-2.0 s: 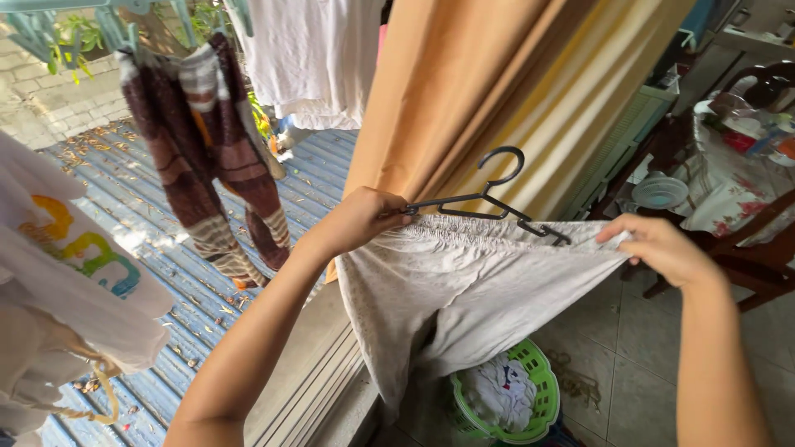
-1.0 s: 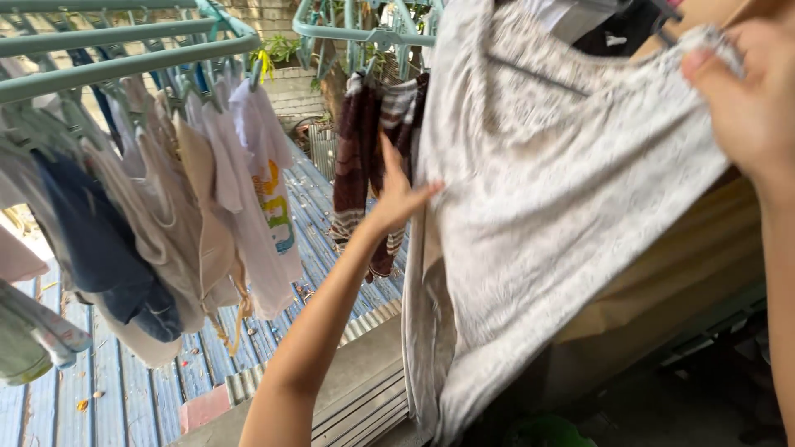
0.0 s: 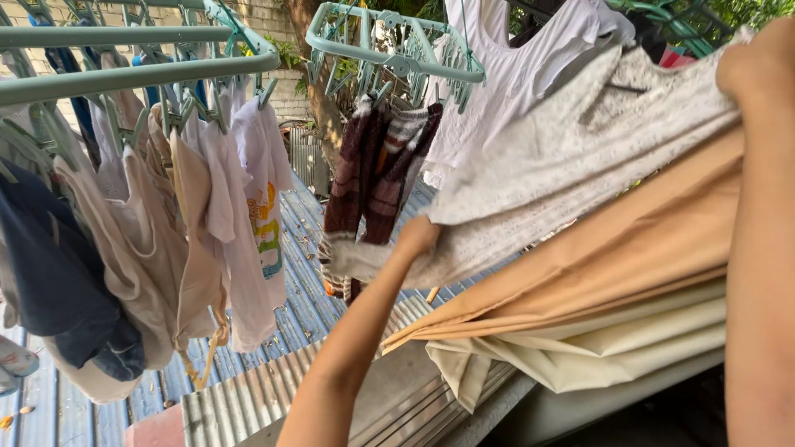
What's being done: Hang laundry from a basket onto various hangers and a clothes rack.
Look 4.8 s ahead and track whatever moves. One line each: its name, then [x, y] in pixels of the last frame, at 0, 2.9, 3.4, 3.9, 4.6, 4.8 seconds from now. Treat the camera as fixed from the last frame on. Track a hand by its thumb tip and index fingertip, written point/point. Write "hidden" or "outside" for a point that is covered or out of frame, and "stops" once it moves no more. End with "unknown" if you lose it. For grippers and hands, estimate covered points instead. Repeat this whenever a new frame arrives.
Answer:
light patterned pants: [571, 168] [567, 111] [558, 133] stops
black plastic hanger: [630, 88] outside outside hidden hidden hidden
right hand: [738, 51]/[775, 34] outside [638, 40]/[670, 43] [506, 111]/[522, 110] outside outside

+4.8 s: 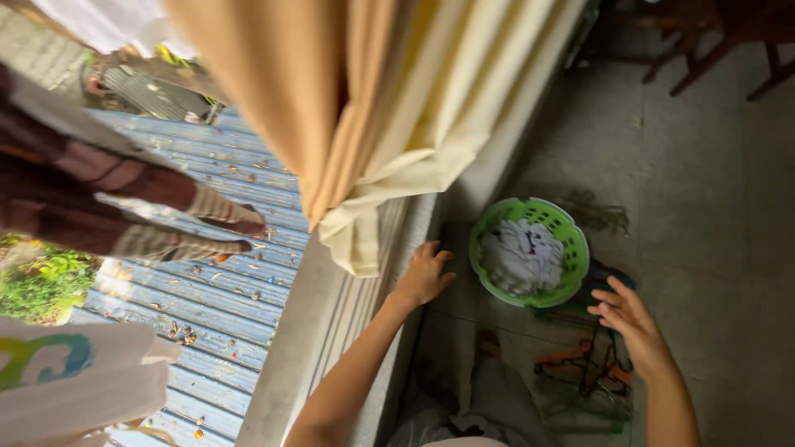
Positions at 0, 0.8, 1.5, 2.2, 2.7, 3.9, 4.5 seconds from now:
small white tank top: hidden [526, 254] [526, 221] [450, 267] [202, 262] [167, 388] [179, 336]
left hand: [452, 277]/[452, 257] [483, 224]/[476, 211] [466, 226]/[461, 215] [407, 282]/[388, 242] [138, 385]/[121, 361] [145, 366]/[142, 366] [55, 390]/[56, 384]
right hand: [605, 305]/[608, 278] [500, 268]/[500, 267] [529, 211]/[526, 202] [482, 227]/[453, 155] [230, 210]/[179, 122] [78, 334]/[79, 344] [172, 230]/[164, 218]

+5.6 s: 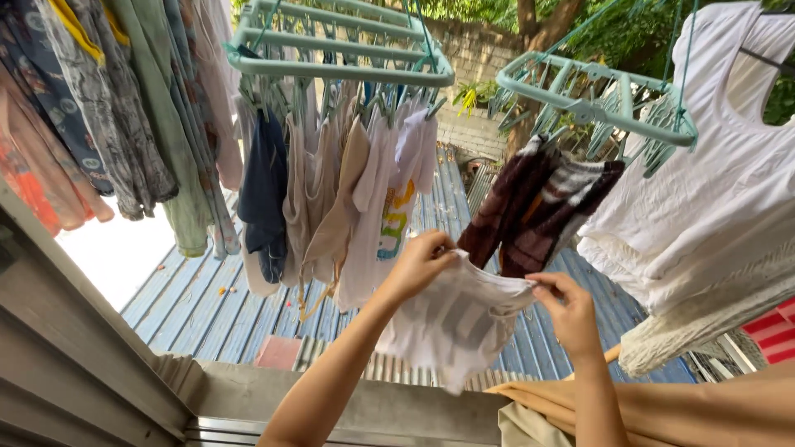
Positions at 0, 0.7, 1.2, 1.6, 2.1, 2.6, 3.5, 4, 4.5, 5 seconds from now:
small white tank top: [457, 317] [439, 334] [418, 285] [420, 294] [478, 264] [500, 264] [493, 252] [484, 234] [495, 249] [504, 255]
teal clip hanger rack: [596, 99] [596, 99] [586, 91] [591, 97] [589, 95] [601, 95] [575, 80] [572, 86] [560, 88] [575, 91]
left hand: [456, 258]/[456, 257] [479, 266]/[474, 263] [435, 237]/[431, 238] [448, 230]/[443, 232] [521, 199]/[515, 197] [561, 180]/[552, 179] [504, 209]/[498, 187] [488, 185]/[481, 186] [519, 166]/[511, 166] [530, 158]/[525, 158]
right hand: [533, 292]/[527, 281] [480, 266]/[484, 240] [515, 125]/[512, 125] [534, 121]/[524, 118] [574, 141]/[557, 134] [581, 147]/[578, 142] [518, 161]/[528, 148] [532, 129]/[530, 135] [548, 135]/[552, 140] [550, 135]/[555, 139]

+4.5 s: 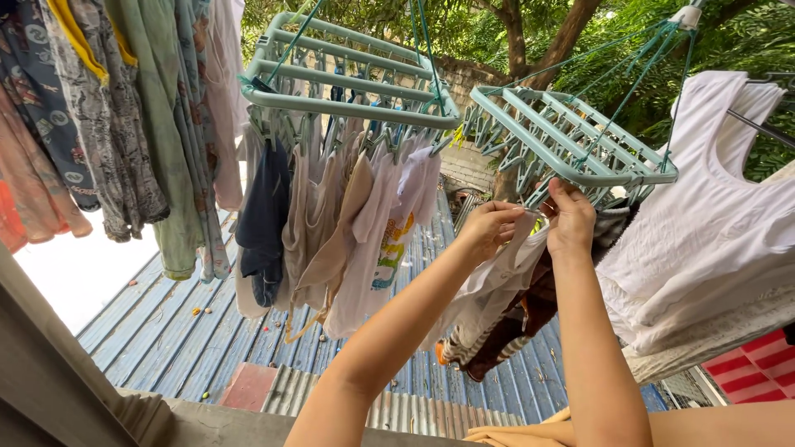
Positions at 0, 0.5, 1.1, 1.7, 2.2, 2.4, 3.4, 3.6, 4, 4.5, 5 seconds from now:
small white tank top: [494, 283] [503, 290] [507, 266] stops
teal clip hanger rack: [571, 134] [587, 139] [652, 178] stops
left hand: [527, 206]/[518, 205] [538, 198]/[532, 198] [498, 275]/[480, 252] outside outside outside outside outside outside outside outside
right hand: [556, 178]/[560, 183] [558, 178]/[563, 182] [559, 285]/[581, 262] outside outside outside outside outside outside outside outside

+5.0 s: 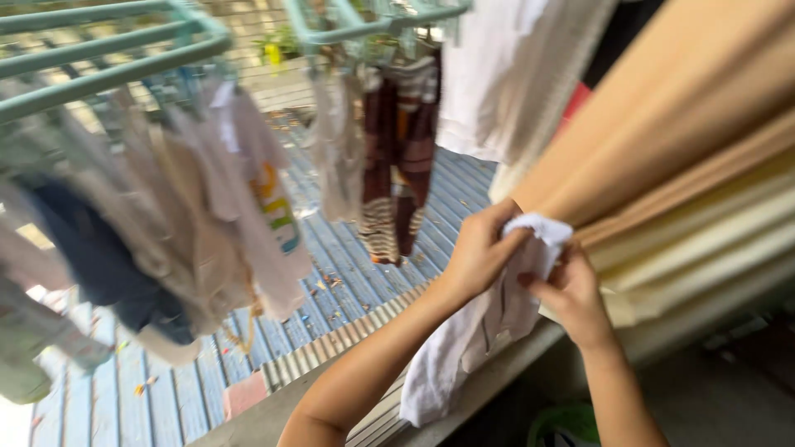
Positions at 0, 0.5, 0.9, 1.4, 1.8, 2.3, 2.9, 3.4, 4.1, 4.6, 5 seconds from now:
white cloth with thin stripes: [484, 317] [352, 215] [342, 235] [348, 267] [310, 268] [324, 240] [366, 166] [368, 169] [375, 158] [363, 151] [366, 162]
teal clip hanger rack: [379, 12] [379, 12] [379, 12] [379, 12] outside outside [342, 5] [350, 7] [348, 4] [347, 3] outside
left hand: [528, 231]/[525, 222] [251, 149]/[239, 120] [285, 198]/[283, 176] [329, 187]/[324, 197] [304, 187]/[302, 194] [312, 150]/[309, 155] [367, 93]/[365, 100] [377, 90]/[374, 93] [382, 78]/[381, 77] [352, 93]/[346, 79] [330, 118]/[326, 113]
right hand: [522, 276]/[539, 249] [447, 175]/[449, 158] [382, 173]/[381, 168] [331, 153]/[326, 149] [320, 71]/[331, 76] [376, 101]/[398, 64] [399, 55]/[399, 41] [407, 50]/[401, 44] [399, 47]/[395, 39] [392, 53]/[389, 43] [372, 86]/[365, 78]

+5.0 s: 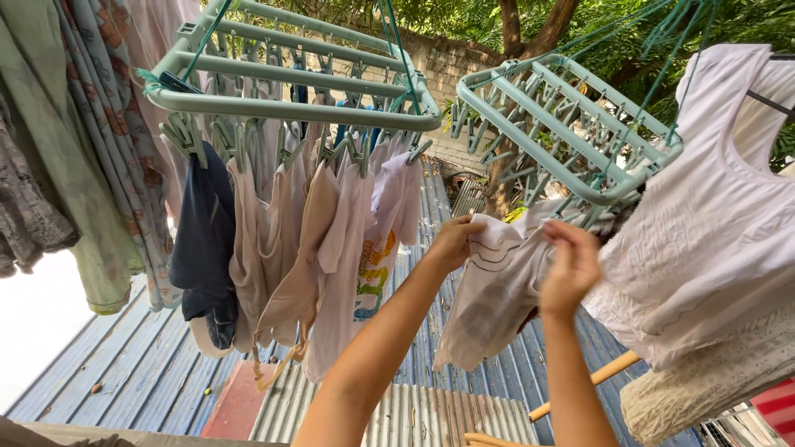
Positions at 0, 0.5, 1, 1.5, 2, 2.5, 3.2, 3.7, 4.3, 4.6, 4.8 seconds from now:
white cloth with thin stripes: [491, 273] [492, 261] [507, 284] [506, 276] [508, 287] [511, 286] [515, 273] [515, 273] hidden hidden hidden
left hand: [486, 225]/[485, 218] [470, 234]/[464, 234] [472, 241]/[471, 239] [522, 220]/[514, 220] [550, 213]/[546, 206] [566, 205]/[564, 201] [478, 316]/[467, 296] outside outside outside outside
right hand: [561, 235]/[559, 225] [552, 190]/[556, 191] [582, 189]/[580, 193] [594, 184]/[585, 186] [603, 182]/[596, 180] [592, 180]/[594, 175] [507, 302]/[536, 276] outside outside outside outside

